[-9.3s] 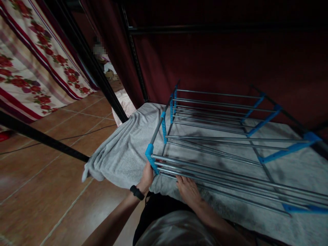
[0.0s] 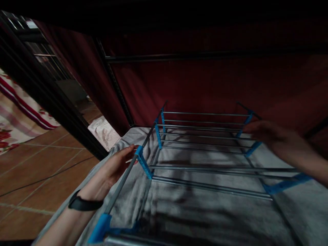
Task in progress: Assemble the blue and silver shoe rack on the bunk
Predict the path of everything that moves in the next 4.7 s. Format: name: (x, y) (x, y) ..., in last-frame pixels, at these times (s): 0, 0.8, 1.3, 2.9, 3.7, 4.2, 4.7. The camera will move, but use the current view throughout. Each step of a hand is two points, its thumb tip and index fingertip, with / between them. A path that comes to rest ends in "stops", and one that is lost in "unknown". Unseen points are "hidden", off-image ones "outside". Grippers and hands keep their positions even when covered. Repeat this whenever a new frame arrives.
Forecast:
blue and silver shoe rack: (210, 167) (199, 159) (194, 155) (195, 155) (204, 166) (208, 170) (209, 169)
left hand: (136, 148)/(139, 148) (147, 148)/(146, 151) (150, 150)/(147, 152) (152, 146)/(147, 148) unknown
right hand: (236, 132)/(226, 130) (163, 172)/(165, 177) (151, 139)/(144, 136) (145, 145)/(144, 145) unknown

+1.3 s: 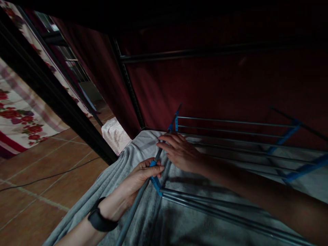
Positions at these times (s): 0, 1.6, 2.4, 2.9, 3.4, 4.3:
blue and silver shoe rack: (225, 184) (225, 182) (232, 191) (235, 195) (235, 194) (221, 185)
silver metal rod: (259, 211) (259, 211) (259, 211) (259, 211) (259, 211) (247, 209)
left hand: (165, 168)/(161, 170) (168, 163)/(160, 163) unknown
right hand: (166, 153)/(158, 148) (157, 158)/(157, 157) unknown

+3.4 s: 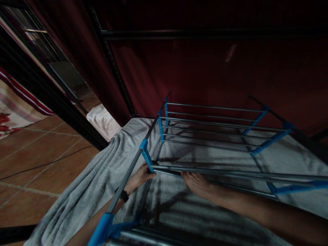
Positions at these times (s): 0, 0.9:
blue and silver shoe rack: (213, 166) (202, 161)
silver metal rod: (225, 172) (215, 171)
right hand: (190, 179)/(180, 174) (230, 191)/(222, 187)

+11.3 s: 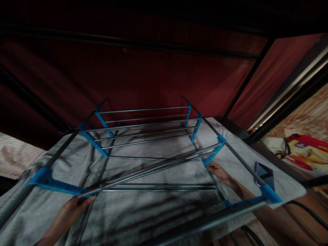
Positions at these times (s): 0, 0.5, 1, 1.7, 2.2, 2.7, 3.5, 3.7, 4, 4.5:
blue and silver shoe rack: (156, 161) (161, 163) (160, 163) (151, 163) (147, 165) (149, 165) (147, 167) (149, 166) (149, 167) (154, 169)
silver metal rod: (164, 165) (166, 163) (164, 165) (157, 164) (148, 162) (152, 161) stops
left hand: (94, 196)/(92, 200) (94, 198)/(91, 202) (84, 199)/(84, 183) (61, 187)/(68, 177) (59, 188)/(72, 172) (56, 182)/(71, 170) (55, 184)/(62, 180) (59, 183)/(64, 180) (62, 184)/(65, 183) (67, 181)/(71, 172)

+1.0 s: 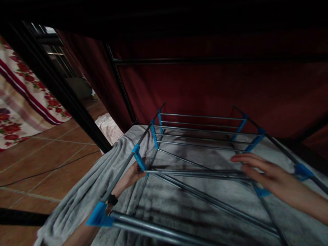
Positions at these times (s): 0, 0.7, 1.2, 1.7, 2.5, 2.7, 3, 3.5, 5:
blue and silver shoe rack: (205, 169) (203, 165) (200, 165) (202, 166) (202, 167) (203, 168) (201, 168) (204, 172) (196, 170)
silver metal rod: (210, 173) (210, 169) (206, 163) (209, 163) (210, 164) (209, 165) (208, 164) (209, 163) (205, 161)
left hand: (147, 173)/(147, 161) (142, 158)/(145, 153) (143, 158)/(148, 151) (143, 154)/(148, 149) (143, 155)/(144, 154) (143, 155)/(144, 154) (144, 156)/(144, 156) (147, 155)/(146, 150) (141, 139)/(148, 142)
right hand: (248, 170)/(238, 163) (186, 168)/(184, 171) (187, 164)/(185, 167) (187, 163)/(183, 165) (185, 163)/(184, 164) (185, 164)/(183, 164) (185, 162)/(182, 163) (186, 165)/(182, 156) (218, 193)/(201, 185)

